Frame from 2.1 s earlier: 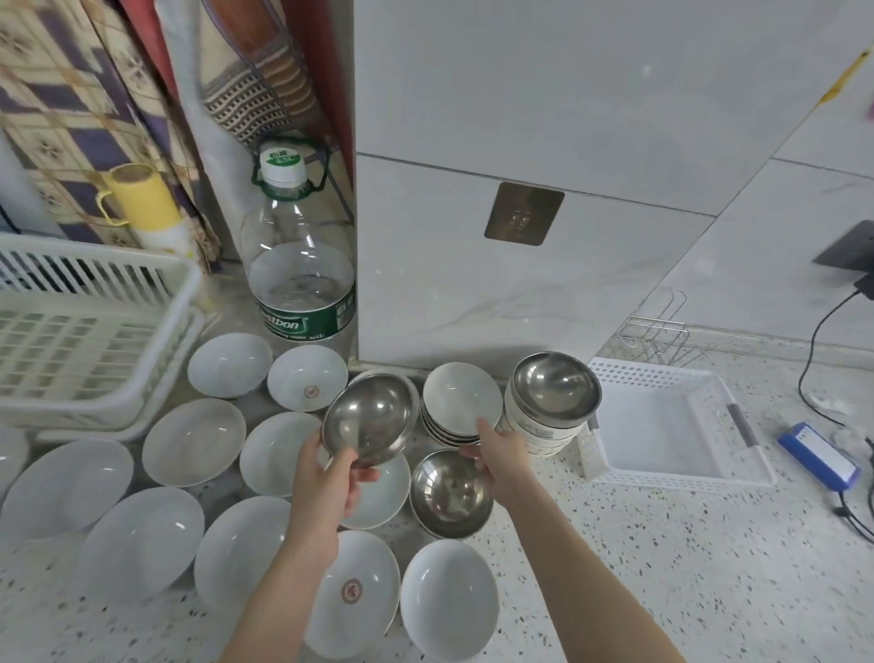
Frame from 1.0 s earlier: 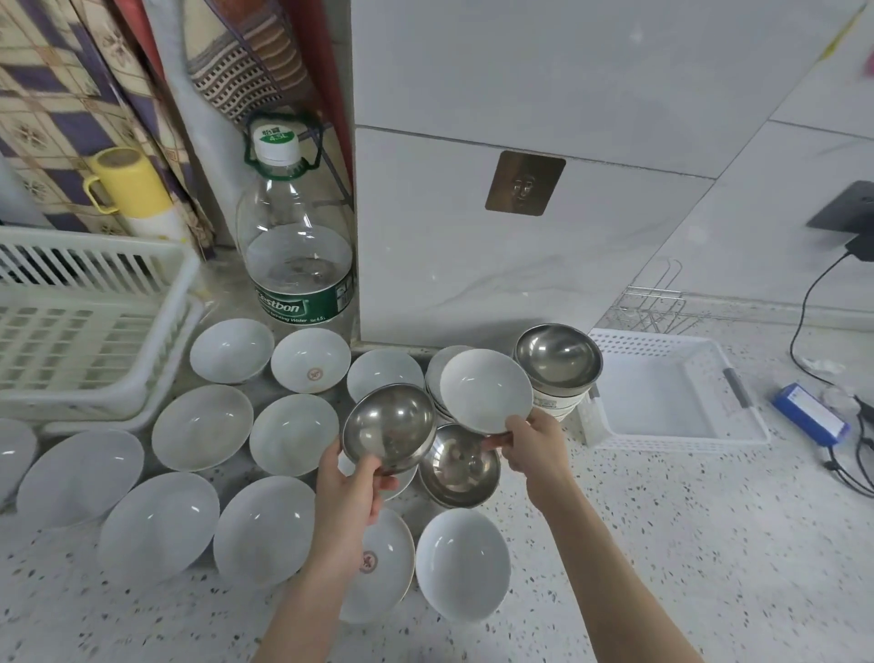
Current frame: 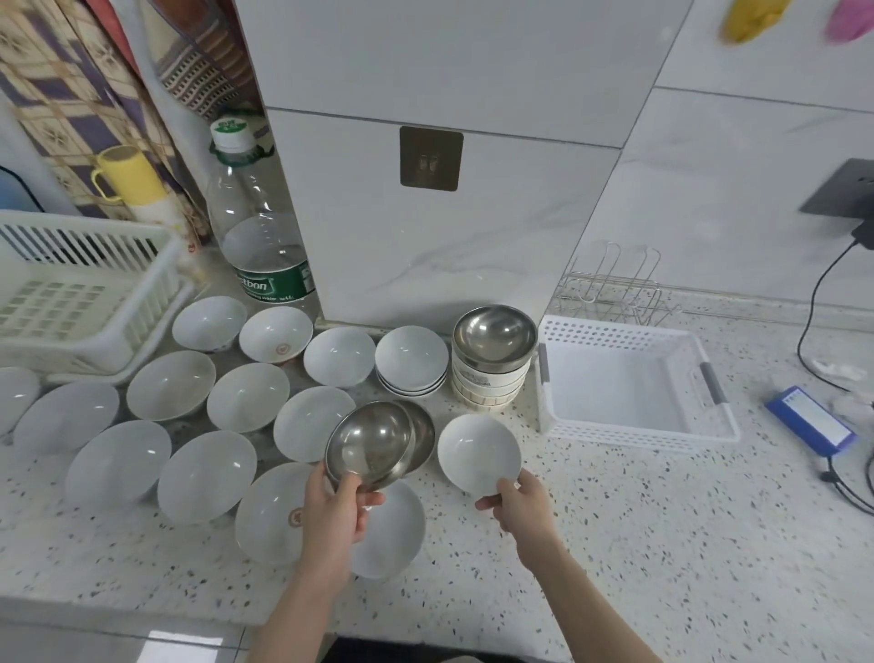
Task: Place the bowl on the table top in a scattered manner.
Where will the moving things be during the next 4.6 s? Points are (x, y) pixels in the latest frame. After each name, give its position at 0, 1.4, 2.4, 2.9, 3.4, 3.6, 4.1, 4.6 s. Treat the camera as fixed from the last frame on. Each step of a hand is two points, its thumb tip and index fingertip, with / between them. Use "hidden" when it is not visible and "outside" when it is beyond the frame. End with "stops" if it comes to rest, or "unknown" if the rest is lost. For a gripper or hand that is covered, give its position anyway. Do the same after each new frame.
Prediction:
large stainless steel bowl: (369, 446) (483, 531) (473, 539) stops
left hand: (356, 477)/(356, 457) (465, 550)/(438, 492) (457, 584)/(441, 492) (454, 569)/(428, 488) (380, 388)/(366, 373) (385, 365)/(375, 350) (382, 367)/(393, 346) (366, 369)/(381, 338)
right hand: (504, 489)/(494, 468) (521, 537)/(527, 562) (509, 558)/(517, 571) (506, 538)/(514, 573) (488, 439)/(478, 451) (458, 432)/(447, 441) (445, 442)/(429, 449) (440, 430)/(432, 449)

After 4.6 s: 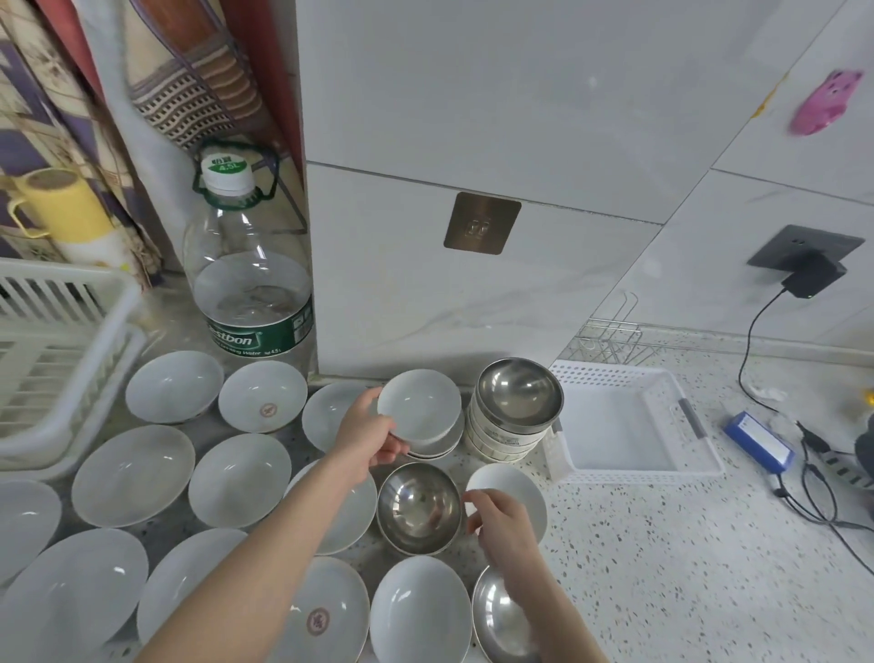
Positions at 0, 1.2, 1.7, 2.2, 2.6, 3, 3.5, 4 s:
white bowl with red pattern: (419, 406) (307, 427) (357, 446) (489, 487) (504, 518) (515, 529) (582, 587) (602, 619)
white ceramic bowl: (440, 436) (427, 416) (485, 456) (596, 518) (575, 516) (568, 515) stops
left hand: (381, 434)/(391, 395) (290, 468)/(302, 440) (345, 493)/(344, 456) (488, 535)/(482, 494) (509, 570)/(500, 528) (522, 586)/(510, 537) (571, 631)/(565, 564) (590, 647)/(579, 585)
right hand: (473, 498)/(465, 520) (449, 445)/(441, 442) (519, 493)/(505, 491) (639, 551)/(620, 545) (624, 542)/(604, 530) (615, 536)/(600, 518) (650, 542)/(636, 548) (652, 621)/(637, 601)

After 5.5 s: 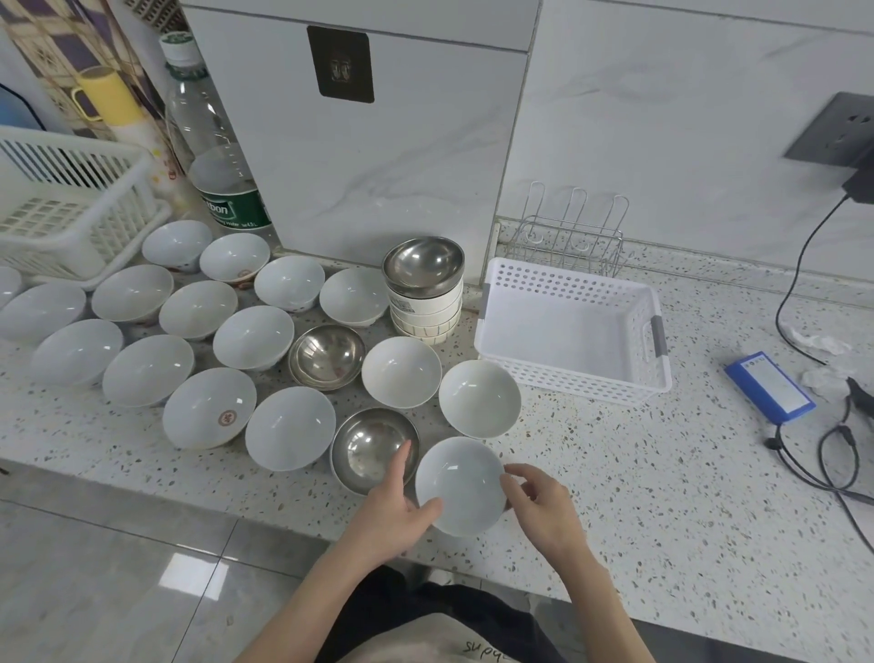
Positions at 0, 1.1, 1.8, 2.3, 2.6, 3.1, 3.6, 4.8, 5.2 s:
small stainless steel bowl: (423, 265) (425, 266) (330, 247) (300, 263) (337, 286) (461, 350) (469, 379) (568, 506) (553, 505)
cream ceramic bowl: hidden hidden (414, 271) (428, 251) (507, 288) (607, 429) (564, 414) stops
left hand: (440, 503)/(411, 436) (403, 269)/(394, 259) (309, 268)/(322, 257) (279, 284)/(288, 270) (311, 305)/(323, 292) (435, 366)/(433, 342) (446, 399)/(438, 377) (562, 512)/(540, 455) (545, 518)/(525, 456)
right hand: (501, 475)/(493, 468) (463, 342)/(453, 342) (427, 286)/(459, 282) (451, 288)/(459, 279) (527, 342)/(535, 322) (627, 470)/(640, 449) (589, 450)/(596, 422) (606, 517)/(592, 512) (592, 507)/(582, 498)

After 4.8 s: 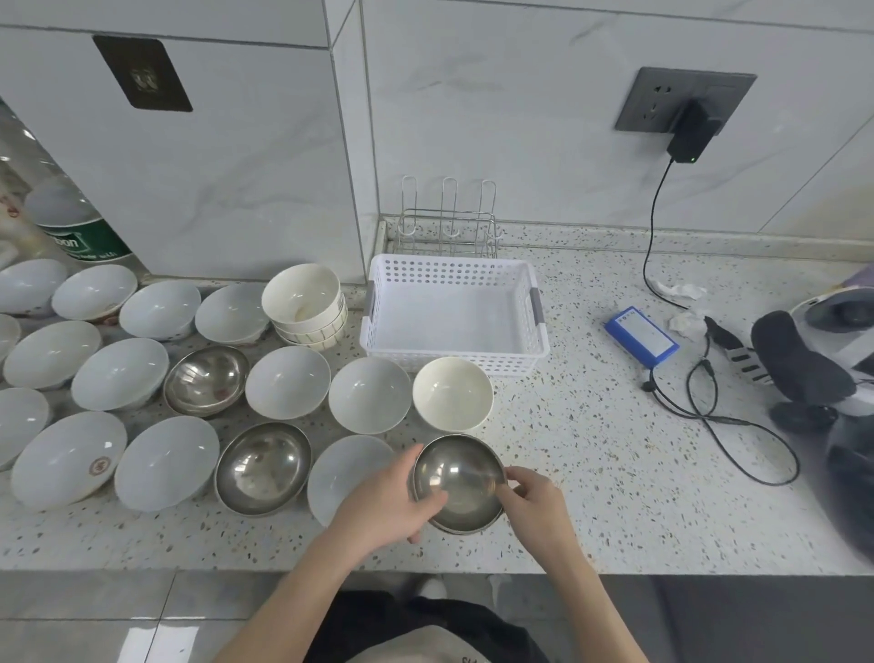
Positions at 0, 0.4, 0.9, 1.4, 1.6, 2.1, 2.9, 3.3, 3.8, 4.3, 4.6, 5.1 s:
cream bowl with stained inside: (300, 294) (300, 294) (300, 294) (300, 294) (300, 294) (304, 295) (224, 282) (193, 301) (201, 315) (316, 345) (392, 366) (431, 389)
pale yellow bowl: hidden hidden hidden hidden hidden hidden (310, 308) (308, 309) (328, 288) (502, 317) (557, 386) (539, 405)
left hand: (448, 489)/(430, 439) (436, 499)/(420, 443) (428, 489)/(409, 434) (319, 387)/(322, 379) (270, 331)/(265, 339) (278, 315)/(281, 292) (205, 318)/(207, 281) (169, 335)/(175, 307) (185, 351)/(191, 322) (298, 379)/(303, 345) (377, 399)/(382, 367) (411, 427)/(416, 395)
right hand: (498, 485)/(483, 483) (486, 479)/(478, 473) (482, 470)/(487, 469) (468, 392)/(477, 388) (414, 362)/(415, 364) (358, 346)/(357, 349) (333, 311)/(358, 309) (333, 324)/(344, 310) (356, 317)/(359, 300) (521, 366)/(530, 339) (577, 423)/(589, 398) (565, 435)/(574, 408)

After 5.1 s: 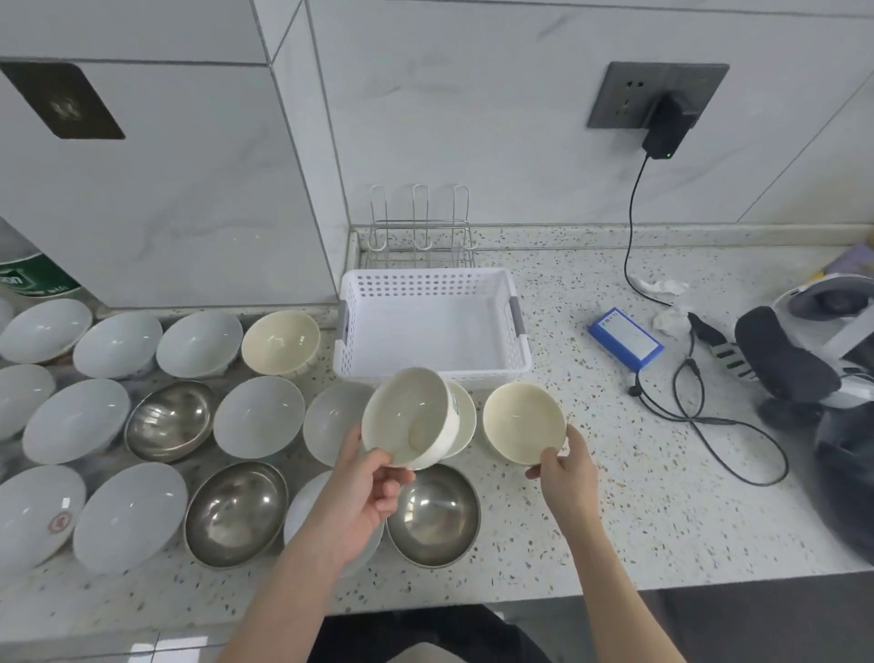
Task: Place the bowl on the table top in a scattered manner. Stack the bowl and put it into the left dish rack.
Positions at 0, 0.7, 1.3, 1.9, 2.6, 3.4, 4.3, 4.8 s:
cream bowl with stained inside: (410, 418) (515, 476) (540, 508) (532, 510) (529, 513) hidden hidden hidden
left hand: (391, 461)/(394, 425) (472, 500)/(484, 439) (507, 524)/(506, 456) (506, 524)/(498, 460) (411, 512)/(414, 469) outside outside outside
right hand: (552, 452)/(560, 421) (595, 454)/(557, 460) (571, 537)/(551, 527) (558, 537)/(545, 529) (572, 486)/(616, 458) outside outside outside

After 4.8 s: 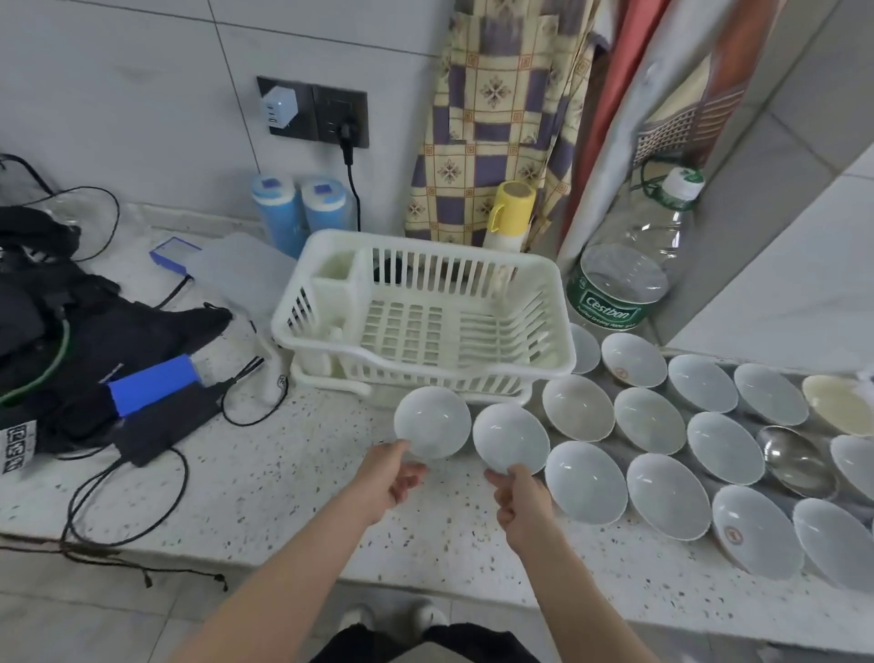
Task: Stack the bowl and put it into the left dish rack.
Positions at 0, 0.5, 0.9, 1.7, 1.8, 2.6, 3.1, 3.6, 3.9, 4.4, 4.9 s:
small white bowl: (432, 422) (431, 443) (430, 386) (407, 297) (404, 298) (393, 304) (399, 302) (397, 301) (395, 298) (395, 294) (391, 282)
small white bowl: (511, 437) (538, 432) (545, 364) (456, 262) (441, 269) (403, 290) (399, 296) (397, 297) (394, 293) (394, 289) (392, 276)
left hand: (408, 444)/(408, 447) (402, 460)/(405, 446) (388, 407)/(403, 382) (387, 315)/(394, 311) (386, 317)/(393, 314) (376, 303)/(383, 315) (375, 315)/(379, 319) (374, 317)/(382, 318) (377, 314)/(382, 314) (381, 303)/(379, 312) (380, 300)/(383, 296)
right hand: (506, 475)/(501, 470) (534, 481)/(529, 472) (541, 413)/(547, 424) (476, 274)/(473, 263) (461, 281)/(465, 260) (426, 296)/(424, 276) (426, 302)/(416, 283) (424, 311)/(418, 308) (414, 305)/(413, 308) (418, 298)/(419, 310) (459, 293)/(452, 282)

